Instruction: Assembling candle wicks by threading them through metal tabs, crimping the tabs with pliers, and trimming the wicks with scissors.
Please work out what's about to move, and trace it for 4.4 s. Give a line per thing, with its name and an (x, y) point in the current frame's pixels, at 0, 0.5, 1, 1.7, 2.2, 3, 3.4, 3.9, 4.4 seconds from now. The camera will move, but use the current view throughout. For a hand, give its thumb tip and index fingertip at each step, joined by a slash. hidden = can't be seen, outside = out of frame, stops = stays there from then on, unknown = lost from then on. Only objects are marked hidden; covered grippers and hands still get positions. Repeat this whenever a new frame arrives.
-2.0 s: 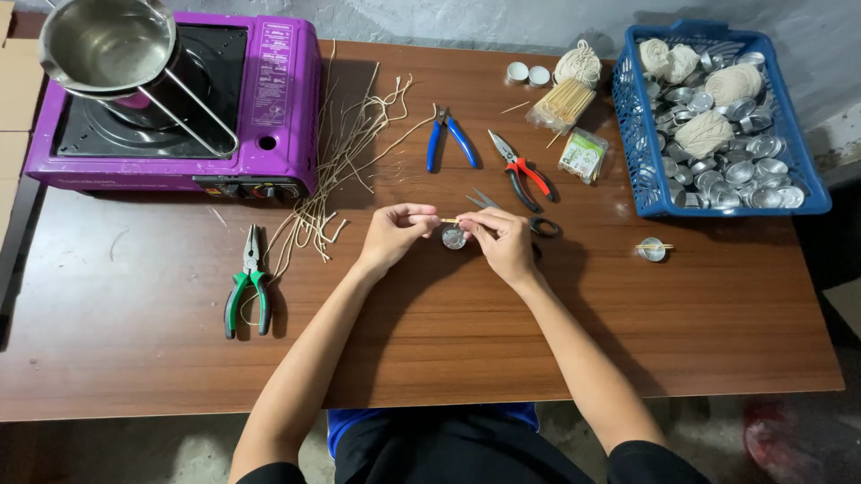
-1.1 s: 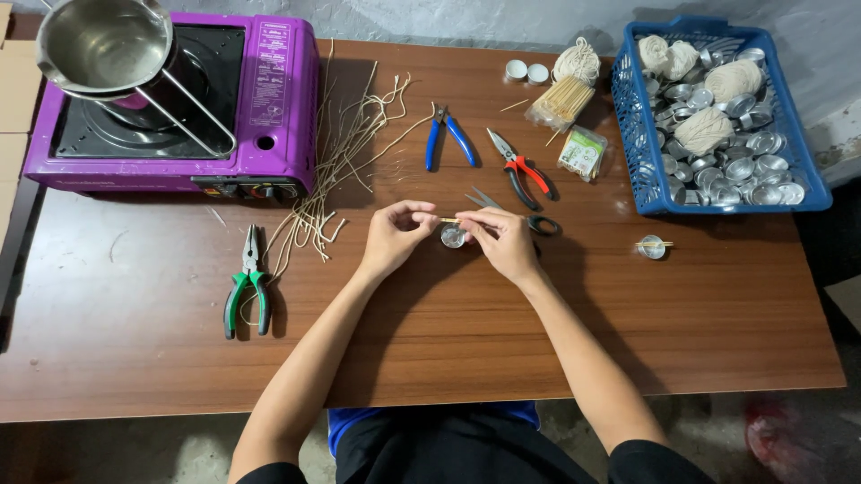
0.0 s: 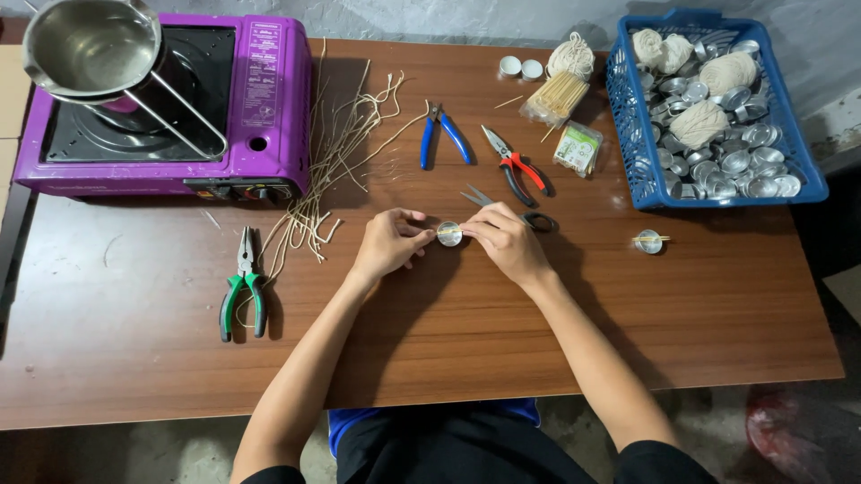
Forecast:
right hand: (464, 229)/(464, 230) (464, 229)/(462, 228) (464, 232)/(462, 231) (462, 233)/(462, 229) (462, 234)/(462, 229) (460, 240)/(465, 226) (453, 247)/(461, 226) (451, 251)/(459, 225) (451, 256)/(456, 223)

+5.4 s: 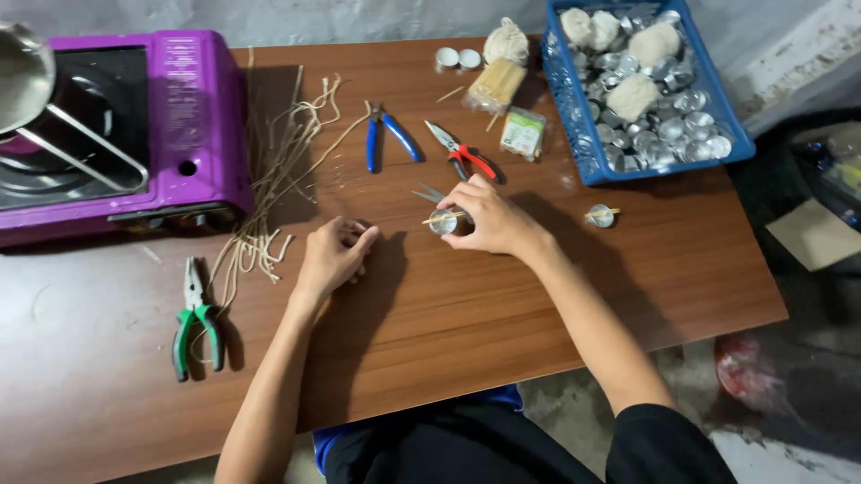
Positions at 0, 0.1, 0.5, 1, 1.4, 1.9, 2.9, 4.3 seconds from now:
small aluminum tealight cup: (443, 222) (480, 214) (548, 211) (560, 214) stops
toothpick pair clamping a wick: (444, 218) (480, 210) (549, 208) (562, 211) stops
right hand: (447, 241)/(445, 210) (483, 235)/(481, 203) (551, 230)/(550, 200) (566, 231)/(563, 205) (565, 230)/(565, 202) (568, 231)/(569, 202) (567, 234)/(575, 194) (614, 137)/(600, 124)

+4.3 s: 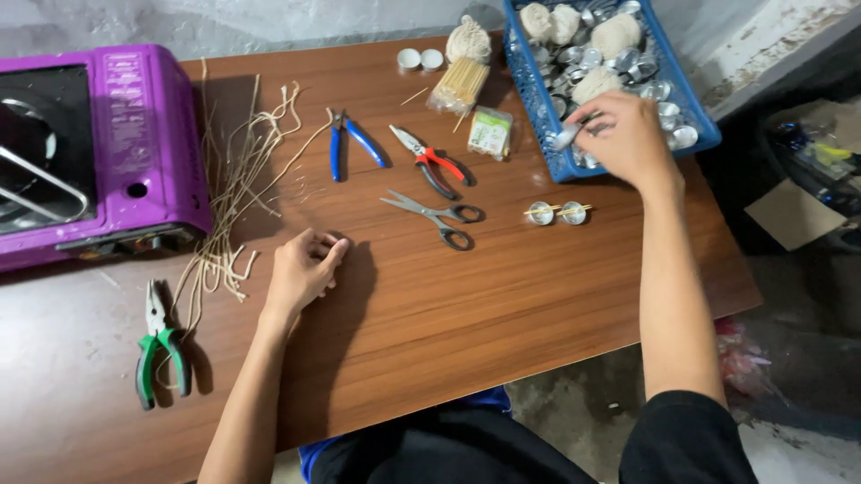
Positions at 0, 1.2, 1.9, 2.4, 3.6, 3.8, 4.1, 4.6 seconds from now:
small aluminum tealight cup: (565, 136) (373, 271) stops
black-handled scissors: (430, 214) (430, 214) (430, 214) (430, 214) (431, 215) (429, 217) (439, 221) (432, 272)
length of waxed wick string: hidden hidden hidden (241, 272) (277, 242) (281, 241) (291, 240) (301, 242)
left hand: (346, 243)/(339, 253) (270, 228)/(263, 222) (263, 227)/(255, 216) (224, 268)/(225, 257) (285, 242)/(281, 237) (291, 244)/(285, 233) (296, 242)/(289, 233) (305, 245)/(295, 232)
right hand: (581, 136)/(566, 124) (411, 227)/(419, 212) (414, 229)/(419, 215) (416, 231)/(420, 217) (443, 226)/(442, 206) (456, 244)/(446, 217) (457, 255)/(456, 224) (448, 245)/(461, 233)

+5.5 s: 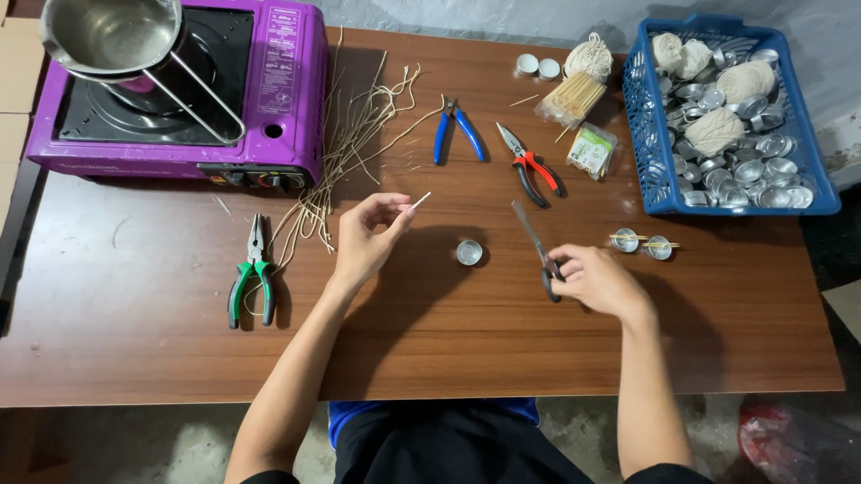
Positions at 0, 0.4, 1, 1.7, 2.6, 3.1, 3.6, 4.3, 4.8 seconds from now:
black-handled scissors: (541, 251) (456, 247) (440, 250) (437, 254) (521, 225) (538, 241) (540, 224) (554, 216) (554, 216)
length of waxed wick string: (409, 210) (419, 217) (422, 224) (421, 230) (349, 240) (345, 217) stops
left hand: (414, 212)/(408, 199) (422, 224)/(409, 200) (425, 228)/(408, 195) (420, 234)/(408, 201) (349, 217)/(343, 200) (413, 227)/(412, 212) (418, 228)/(415, 224) (419, 220)/(414, 224) (420, 227)/(407, 224)
right hand: (550, 288)/(547, 261) (455, 296)/(455, 272) (434, 282)/(439, 276) (434, 283)/(438, 282) (527, 259)/(529, 229) (552, 271)/(551, 242) (534, 250)/(540, 246) (577, 161)/(612, 153) (613, 155)/(622, 158)

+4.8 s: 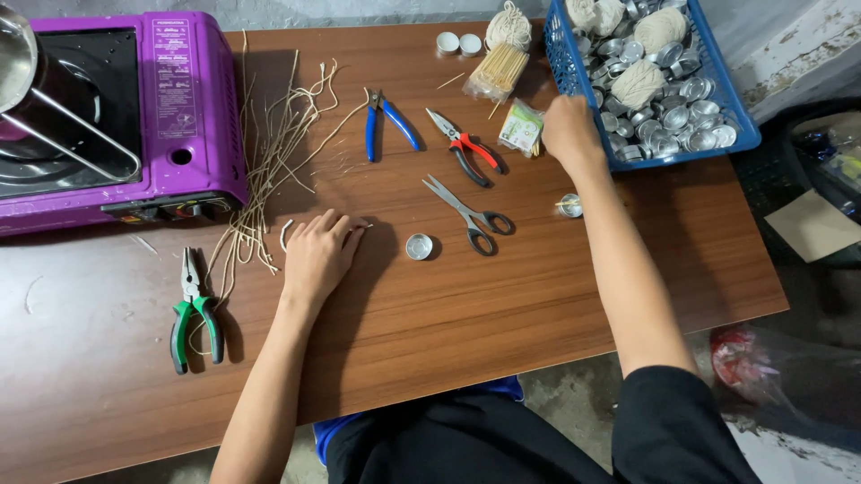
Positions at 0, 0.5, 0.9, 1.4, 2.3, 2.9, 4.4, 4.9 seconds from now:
pair of wooden toothpicks: hidden hidden (538, 153) (542, 156) (411, 223) stops
left hand: (362, 233)/(347, 232) (360, 233)/(352, 230) (361, 234)/(348, 232) (360, 234)/(347, 233) (356, 236)/(344, 232) (354, 235)/(336, 229) (319, 193)/(311, 196) (315, 192)/(309, 198)
right hand: (545, 125)/(555, 127) (532, 151)/(540, 157) (538, 152)/(542, 161) (553, 159)/(551, 168) (443, 222)/(449, 228) (429, 220)/(427, 219) (388, 144)/(405, 124) (364, 133)/(405, 111)

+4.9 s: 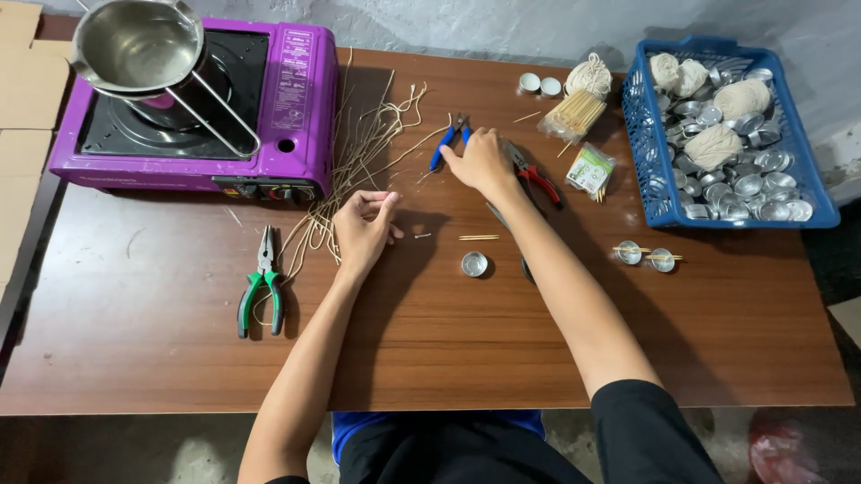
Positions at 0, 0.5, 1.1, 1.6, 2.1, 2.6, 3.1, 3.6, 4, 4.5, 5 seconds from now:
blue-handled wire cutters: (453, 141) (457, 155) (450, 244) (441, 244) stops
thin metal wire: (413, 186) (412, 186) (411, 187) (413, 191) (415, 200) (420, 203) stops
left hand: (396, 193)/(388, 198) (396, 195)/(388, 199) (392, 194)/(386, 199) (393, 196)/(387, 199) (396, 197)/(389, 200) (405, 202)/(396, 196) (411, 205)/(403, 205) stops
right hand: (442, 150)/(481, 136) (440, 175)/(474, 153) (445, 229)/(435, 250) (432, 230)/(430, 247) (434, 229)/(434, 246) (434, 231)/(435, 252) (434, 234)/(432, 251) stops

